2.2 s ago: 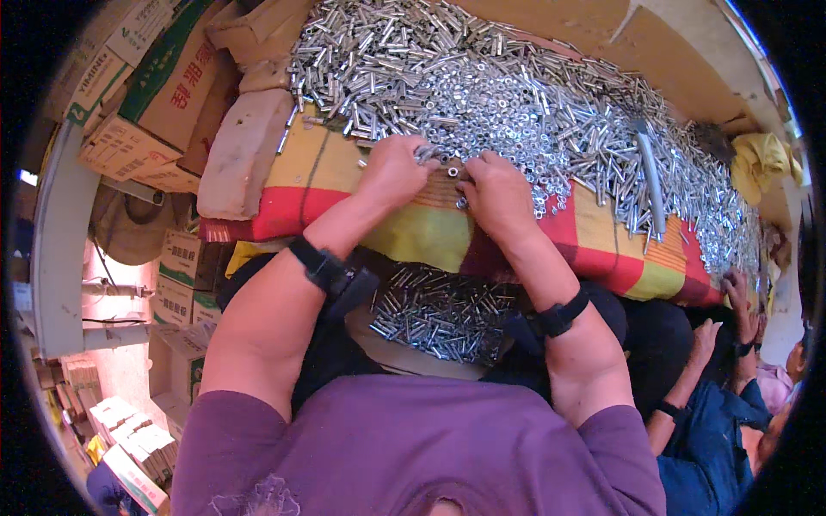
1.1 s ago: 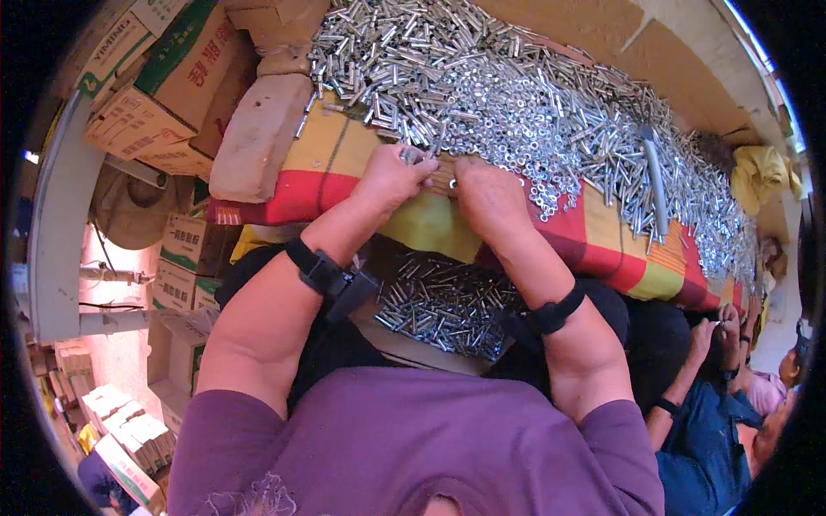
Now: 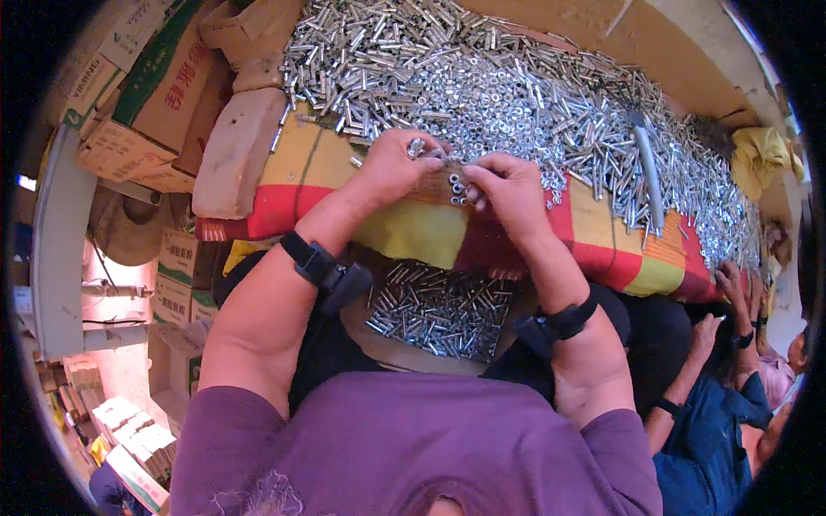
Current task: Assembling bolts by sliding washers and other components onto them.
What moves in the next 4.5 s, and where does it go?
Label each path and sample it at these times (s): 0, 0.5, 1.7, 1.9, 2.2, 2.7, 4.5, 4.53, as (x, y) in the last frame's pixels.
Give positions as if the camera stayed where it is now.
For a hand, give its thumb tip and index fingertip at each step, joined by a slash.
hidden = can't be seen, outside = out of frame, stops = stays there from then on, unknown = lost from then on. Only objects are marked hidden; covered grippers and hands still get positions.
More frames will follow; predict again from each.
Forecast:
bunch of steel bolts: (417, 148) (435, 166) (429, 150) (460, 188) (411, 182) (399, 171) (382, 167) (386, 169)
steel sleeve bolt: (439, 155) (454, 181) (458, 169) (491, 213) (440, 210) hidden hidden hidden
left hand: (438, 167)/(444, 158) (442, 174)/(449, 161) (455, 170)/(445, 167) (477, 207)/(471, 203) (432, 205)/(427, 203) (417, 179)/(418, 191) (413, 176)/(413, 178) (417, 179)/(416, 180)
right hand: (467, 177)/(466, 173) (469, 191)/(478, 186) (471, 153)/(476, 172) (528, 128)/(488, 126) (479, 168)/(469, 156) (453, 186)/(457, 178) (458, 170)/(463, 162) (461, 168)/(465, 160)

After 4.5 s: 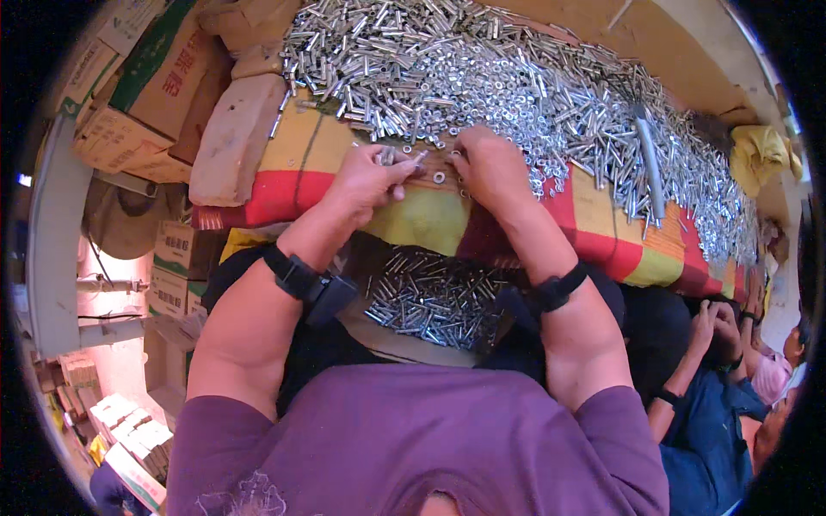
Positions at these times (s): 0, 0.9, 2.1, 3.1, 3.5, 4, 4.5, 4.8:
bunch of steel bolts: (386, 156) (433, 146) (400, 154) (411, 146) (428, 125) (427, 170) (422, 165) (433, 158)
steel sleeve bolt: (418, 157) (467, 161) hidden hidden hidden hidden hidden hidden
steel sleeve bolt: hidden hidden hidden (445, 154) (438, 144) (449, 176) (455, 175) (459, 174)
left hand: (417, 166)/(417, 168) (458, 161)/(457, 163) (411, 160)/(418, 172) (438, 160)/(444, 159) (435, 136)/(427, 130) (440, 181)/(447, 161) (445, 176)/(444, 179) (453, 172)/(454, 179)
right hand: (462, 156)/(466, 148) (481, 156)/(478, 160) (459, 175)/(456, 168) (473, 167)/(473, 172) (481, 175)/(488, 171) (492, 160)/(495, 159) (469, 174)/(466, 163) (474, 167)/(473, 166)

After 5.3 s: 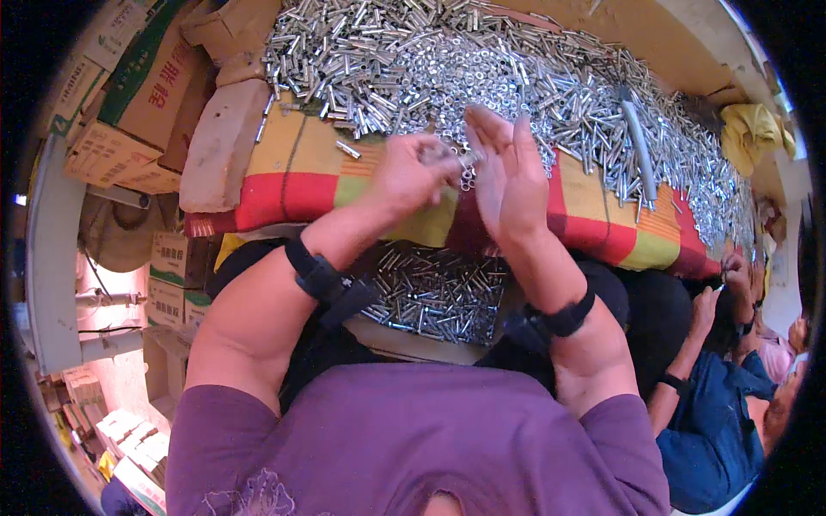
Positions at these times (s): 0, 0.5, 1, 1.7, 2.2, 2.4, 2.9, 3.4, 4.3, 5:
bunch of steel bolts: (430, 154) (382, 127) hidden hidden hidden hidden hidden hidden hidden hidden
steel sleeve bolt: hidden hidden hidden hidden (390, 160) (419, 152) (450, 182) (419, 144) (436, 136) (462, 156)
left hand: (465, 163)/(458, 169) (411, 146)/(402, 145) (419, 127)/(415, 127) (457, 172)/(445, 171) (386, 134)/(398, 143) (422, 163)/(418, 170) (443, 184)/(444, 181) (417, 145)/(419, 142) (428, 135)/(424, 133) (452, 156)/(452, 164)
right hand: (531, 120)/(478, 113) (464, 183)/(463, 178) (469, 177)/(470, 173) (497, 165)/(500, 164) (453, 187)/(453, 176) (466, 182)/(461, 180) (467, 174)/(468, 177) (475, 169)/(479, 167) (488, 165)/(493, 157) (480, 153)/(470, 142)

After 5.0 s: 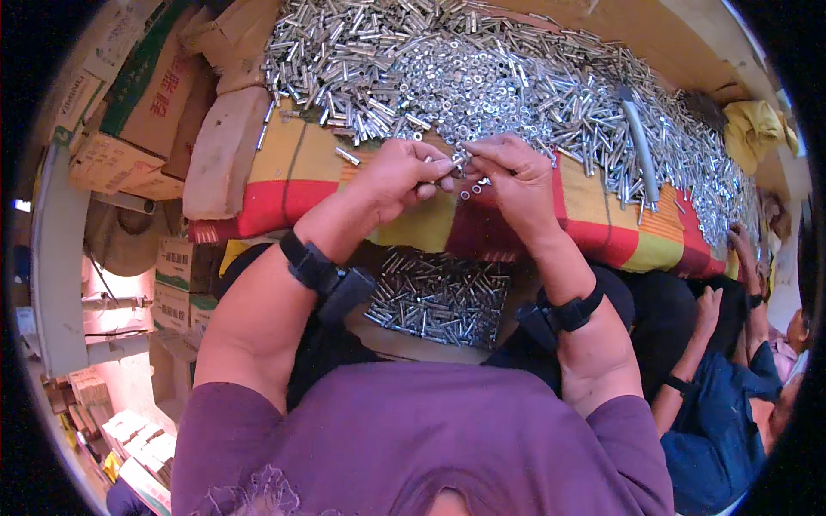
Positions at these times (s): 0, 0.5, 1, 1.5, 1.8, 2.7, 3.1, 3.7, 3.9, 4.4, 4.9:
steel sleeve bolt: (460, 160) (464, 153) (451, 178) hidden hidden hidden hidden hidden hidden hidden hidden
steel sleeve bolt: hidden hidden hidden (360, 121) (412, 171) (443, 179) (436, 173) (456, 170) (457, 167) (464, 159) (463, 153)
left hand: (450, 161)/(450, 168) (459, 160)/(456, 159) (441, 181)/(441, 183) (366, 102)/(389, 100) (417, 147)/(420, 162) (439, 185)/(445, 188) (431, 173)/(431, 180) (445, 173)/(449, 181) (448, 166)/(448, 178) (457, 162)/(454, 166) (452, 155)/(456, 155)
right hand: (477, 157)/(467, 146) (472, 138)/(477, 160) (485, 171)/(479, 153) (484, 174)/(484, 167) (467, 166)/(470, 156) (456, 163)/(453, 174) (461, 176)/(469, 168) (473, 169)/(464, 154) (471, 162)/(468, 159) (461, 131)/(471, 156) (475, 162)/(482, 137)

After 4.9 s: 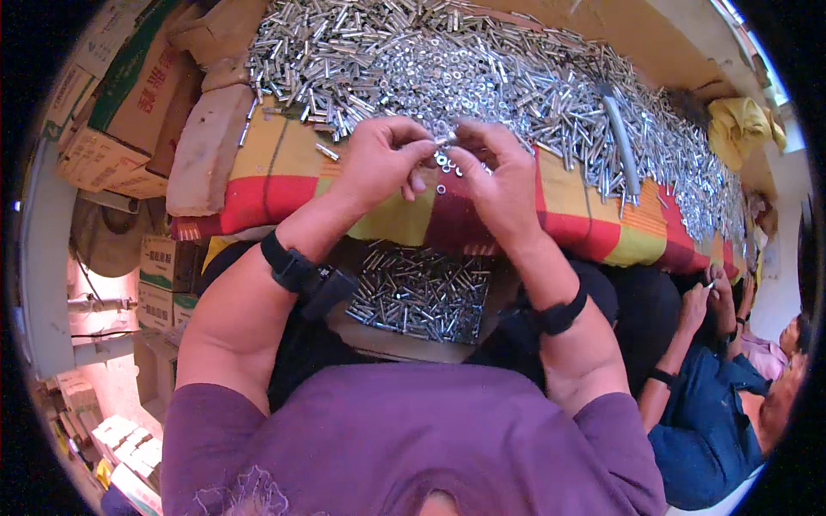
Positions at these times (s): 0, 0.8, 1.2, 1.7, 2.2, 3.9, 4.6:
steel sleeve bolt: (443, 143) (333, 145) hidden hidden hidden hidden hidden
left hand: (432, 146)/(436, 146) (318, 125)/(333, 131) (197, 280)/(208, 270) (265, 251)/(268, 248) (312, 264)/(310, 263) (305, 281)/(303, 276) (256, 249)/(264, 245)
right hand: (454, 151)/(462, 127) (635, 237)/(592, 223) (591, 332)/(599, 281) (592, 285)/(591, 258) (606, 289)/(605, 262) (618, 259)/(619, 228) (600, 302)/(602, 275)

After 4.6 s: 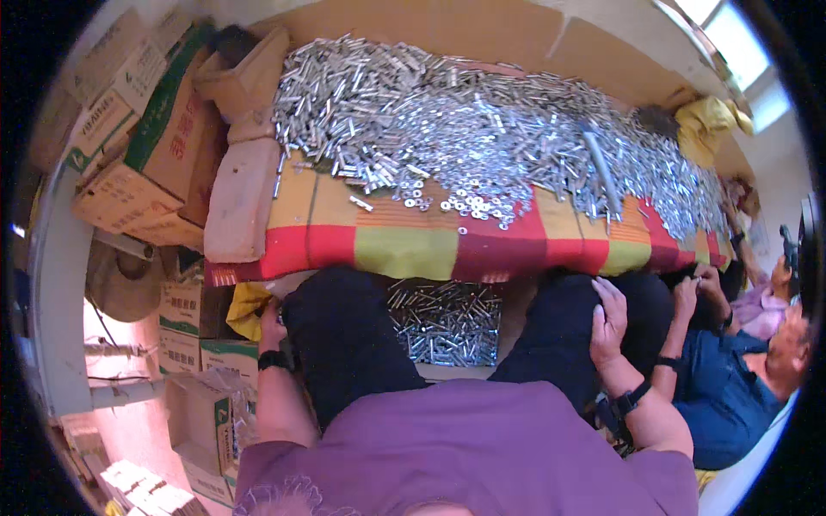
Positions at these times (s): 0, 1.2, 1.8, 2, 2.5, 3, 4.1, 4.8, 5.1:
steel bolt: hidden hidden hidden hidden hidden hidden (416, 146) (460, 186) (452, 184)
steel sleeve tube: hidden hidden hidden hidden hidden hidden (525, 146) (507, 168) (514, 174)
left hand: (276, 297)/(283, 293) (475, 181)/(464, 173) (415, 170)/(403, 143) (404, 165)/(391, 134) (346, 134)/(317, 117) (359, 136)/(332, 135) (429, 141)/(422, 153) (457, 172)/(467, 175) (454, 167)/(463, 172)
right hand: (601, 308)/(599, 285) (583, 309)/(586, 281) (469, 221)/(510, 182) (423, 227)/(457, 173) (448, 209)/(449, 168) (540, 152)/(561, 141) (523, 150)/(517, 151) (522, 171)/(519, 165) (528, 179)/(525, 173)

